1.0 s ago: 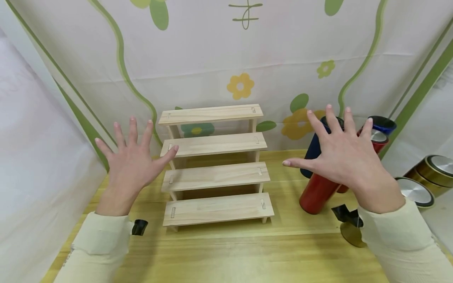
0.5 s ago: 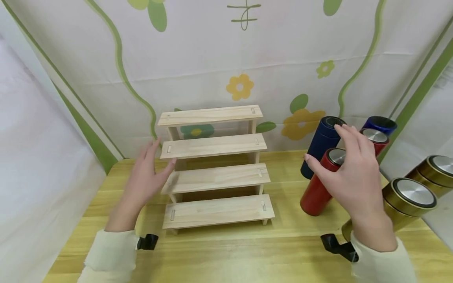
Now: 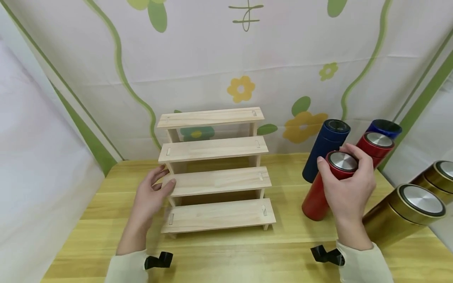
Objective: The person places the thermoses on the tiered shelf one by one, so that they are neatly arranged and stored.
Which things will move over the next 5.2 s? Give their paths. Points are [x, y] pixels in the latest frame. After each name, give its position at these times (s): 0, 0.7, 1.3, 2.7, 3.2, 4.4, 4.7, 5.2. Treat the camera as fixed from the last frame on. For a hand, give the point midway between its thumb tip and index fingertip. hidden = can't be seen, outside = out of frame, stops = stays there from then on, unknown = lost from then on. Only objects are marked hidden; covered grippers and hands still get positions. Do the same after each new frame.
red thermos with steel cap: [326, 186] [327, 186] [327, 187] [321, 181] [315, 180] [317, 183] [316, 182] [323, 173]
left hand: [167, 173] [163, 180] [163, 181] [163, 180] [162, 181] stops
right hand: [338, 152] [338, 157] [337, 159] [320, 165] [312, 173] [315, 176] [314, 174] [320, 168]

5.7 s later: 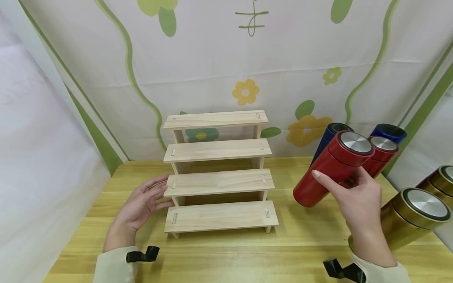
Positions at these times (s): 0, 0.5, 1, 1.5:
red thermos with steel cap: [332, 170] [314, 148] [273, 117] [233, 97]
right hand: [329, 166] [306, 145] [262, 114] [225, 93]

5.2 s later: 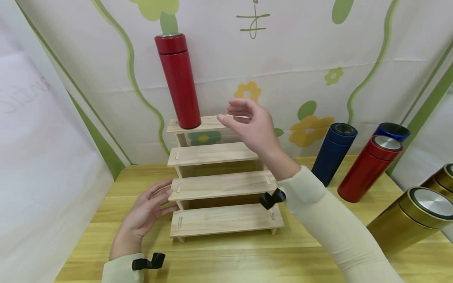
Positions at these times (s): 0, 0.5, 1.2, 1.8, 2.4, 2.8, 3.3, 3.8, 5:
gold thermos with steel cap: [406, 222] [406, 222] [406, 222] [406, 222] [392, 217] [385, 211] [385, 211] [383, 207] [367, 200]
right hand: [223, 109] [273, 134] [349, 168] [423, 162] [393, 168] [387, 171] [389, 176] [386, 174] [368, 176]

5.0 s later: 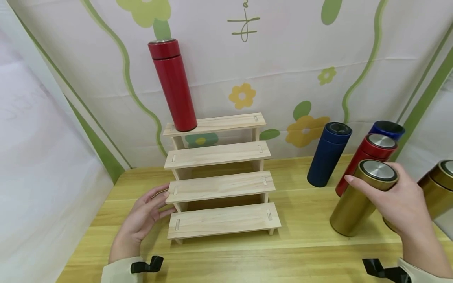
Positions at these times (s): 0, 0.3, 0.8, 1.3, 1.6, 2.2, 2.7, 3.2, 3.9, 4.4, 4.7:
gold thermos with steel cap: [360, 198] [361, 199] [358, 195] [358, 195] [353, 188] [320, 157] [278, 139] [229, 122] [181, 118] [175, 121] [172, 122]
right hand: [363, 174] [368, 177] [361, 171] [361, 168] [362, 165] [325, 133] [272, 114] [218, 91] [164, 91] [157, 94] [157, 97]

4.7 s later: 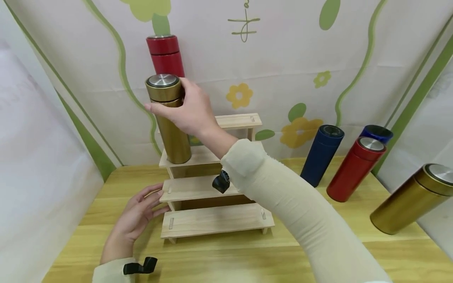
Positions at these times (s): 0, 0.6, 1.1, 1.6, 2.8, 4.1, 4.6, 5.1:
right hand: [156, 94] [158, 98] [161, 100] [159, 102] [258, 134] [387, 148] [369, 156] [361, 159]

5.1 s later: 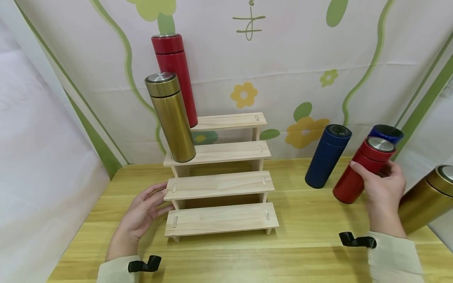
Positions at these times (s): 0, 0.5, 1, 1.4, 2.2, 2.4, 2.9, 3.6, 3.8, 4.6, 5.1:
red thermos with steel cap: [362, 171] [363, 171] [360, 172] [355, 172] [357, 167] [358, 164] [358, 162] [353, 163] [352, 163] [312, 130] [274, 105]
right hand: [369, 160] [369, 161] [366, 162] [361, 160] [360, 154] [362, 152] [363, 151] [358, 151] [356, 152] [309, 114] [269, 85]

